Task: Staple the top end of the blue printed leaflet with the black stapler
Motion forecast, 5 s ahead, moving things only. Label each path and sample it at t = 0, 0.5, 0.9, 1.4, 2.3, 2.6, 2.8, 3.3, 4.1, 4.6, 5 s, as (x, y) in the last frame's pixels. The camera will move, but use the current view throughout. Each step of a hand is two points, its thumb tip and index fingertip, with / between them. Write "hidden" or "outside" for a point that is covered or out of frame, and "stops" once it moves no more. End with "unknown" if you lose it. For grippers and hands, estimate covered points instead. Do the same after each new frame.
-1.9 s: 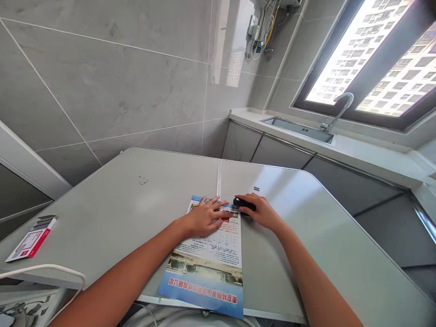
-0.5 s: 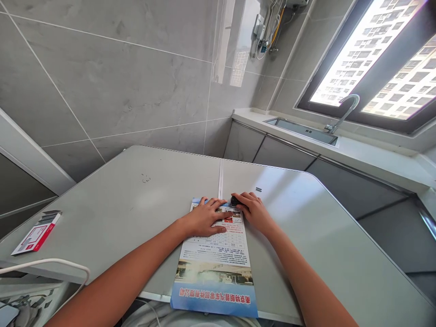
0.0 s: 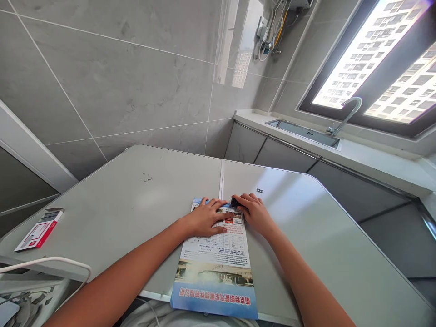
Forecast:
blue printed leaflet: (217, 250) (216, 251) (216, 250) (216, 251) (215, 250) (214, 250) (214, 248) (214, 245) (238, 245) (257, 242) (260, 241)
black stapler: (237, 203) (237, 203) (237, 203) (237, 203) (244, 203) (253, 205) (251, 196) (227, 203) (234, 220) (250, 218) (254, 219)
left hand: (227, 231)/(236, 216) (227, 232)/(236, 216) (227, 232)/(236, 216) (227, 232)/(237, 216) (225, 229)/(235, 217) (225, 230)/(234, 216) (224, 230)/(233, 215) (200, 192)/(207, 193) (192, 193)/(195, 192) stops
right hand: (241, 206)/(231, 198) (241, 206)/(232, 199) (241, 206)/(232, 199) (241, 207)/(232, 200) (248, 208)/(240, 200) (258, 211)/(256, 207) (258, 202)/(257, 200) (233, 211)/(233, 207) (243, 230)/(239, 222) (259, 228)/(250, 216) (264, 225)/(255, 213)

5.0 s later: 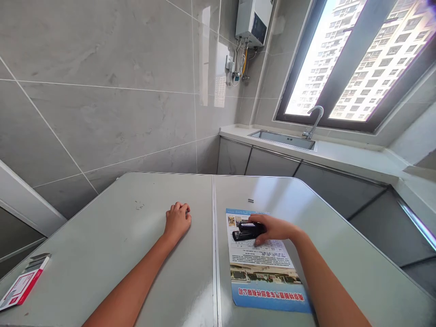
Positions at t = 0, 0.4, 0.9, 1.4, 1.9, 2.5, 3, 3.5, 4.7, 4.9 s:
blue printed leaflet: (259, 253) (259, 253) (259, 253) (259, 253) (259, 253) (259, 253) (259, 253) (255, 257) (198, 260) (187, 256)
black stapler: (249, 231) (250, 231) (250, 231) (250, 231) (250, 231) (250, 231) (250, 231) (247, 235) (195, 238) (184, 235)
left hand: (185, 214)/(189, 213) (186, 214)/(189, 213) (186, 214)/(189, 212) (186, 214)/(189, 213) (186, 214)/(189, 212) (186, 214)/(189, 213) (186, 214)/(189, 213) (187, 214)/(190, 213) (184, 212)/(184, 215) (176, 210)/(175, 212)
right hand: (258, 236)/(249, 225) (277, 214)/(272, 213) (275, 213)/(267, 210) (272, 215)/(261, 210) (265, 216)/(251, 212) (262, 212)/(258, 210) (261, 211)/(260, 214) (253, 210)/(252, 213) (213, 213)/(210, 215) (204, 211)/(202, 212)

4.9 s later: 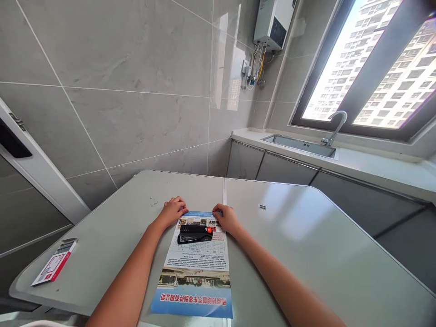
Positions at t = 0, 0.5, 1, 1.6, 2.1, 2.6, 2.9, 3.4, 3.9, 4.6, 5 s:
small staple strips: (263, 207) (263, 207) (243, 203) (220, 199) (205, 200) stops
right hand: (215, 213)/(213, 214) (211, 210)/(209, 210) (256, 204)/(254, 202) (223, 203)/(218, 200) (214, 194)/(210, 195) (219, 208)/(219, 213) (214, 209)/(212, 213) (213, 201)/(212, 205) (289, 216)/(292, 222) stops

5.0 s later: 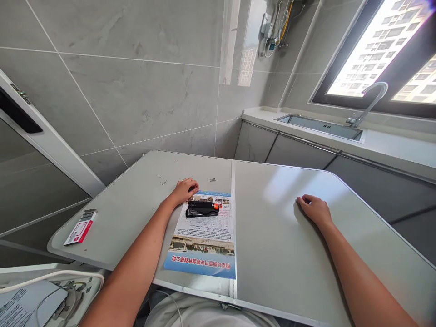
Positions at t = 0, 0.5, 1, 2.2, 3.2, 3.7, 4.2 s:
right hand: (298, 199)/(300, 204) (298, 199)/(300, 205) (298, 199)/(300, 205) (298, 199)/(300, 204) (270, 199)/(273, 206) (230, 221)/(229, 222) (232, 218)/(228, 215)

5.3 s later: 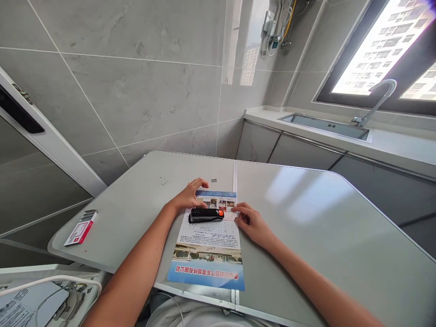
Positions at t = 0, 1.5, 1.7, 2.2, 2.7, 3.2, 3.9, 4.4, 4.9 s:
blue printed leaflet: (211, 234) (218, 238) (220, 237) (229, 234) (231, 234) (234, 234) stops
black stapler: (206, 215) (213, 218) (215, 216) (223, 215) (226, 213) (230, 213) (230, 212) (242, 220) (239, 224)
left hand: (208, 207)/(208, 190) (209, 208)/(210, 194) (208, 207)/(210, 195) (209, 206)/(209, 194) (208, 202)/(211, 191) (209, 202)/(214, 194) (210, 206)/(210, 201) stops
right hand: (237, 217)/(230, 213) (244, 214)/(237, 215) (245, 215)/(239, 214) (253, 213)/(247, 213) (255, 215)/(252, 214) (259, 216)/(257, 215) (253, 207)/(250, 205) (249, 222)/(247, 215) (247, 231)/(248, 224)

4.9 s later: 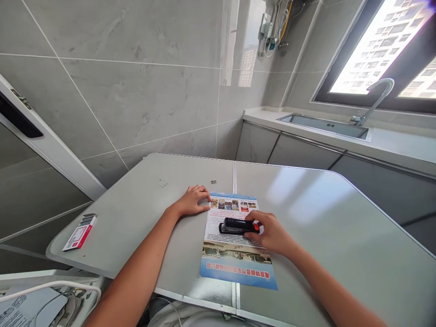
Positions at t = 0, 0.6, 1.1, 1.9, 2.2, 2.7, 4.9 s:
blue printed leaflet: (235, 235) (235, 235) (235, 235) (235, 235) (236, 232) (237, 225) (238, 223)
left hand: (210, 208)/(211, 203) (219, 231)/(219, 223) (220, 233)/(222, 224) (217, 226)/(217, 222) (212, 208)/(204, 208) (220, 197)/(222, 197) (220, 198)/(222, 196)
right hand: (247, 233)/(248, 226) (263, 220)/(261, 228) (262, 226)/(274, 237) (261, 208)/(261, 206) stops

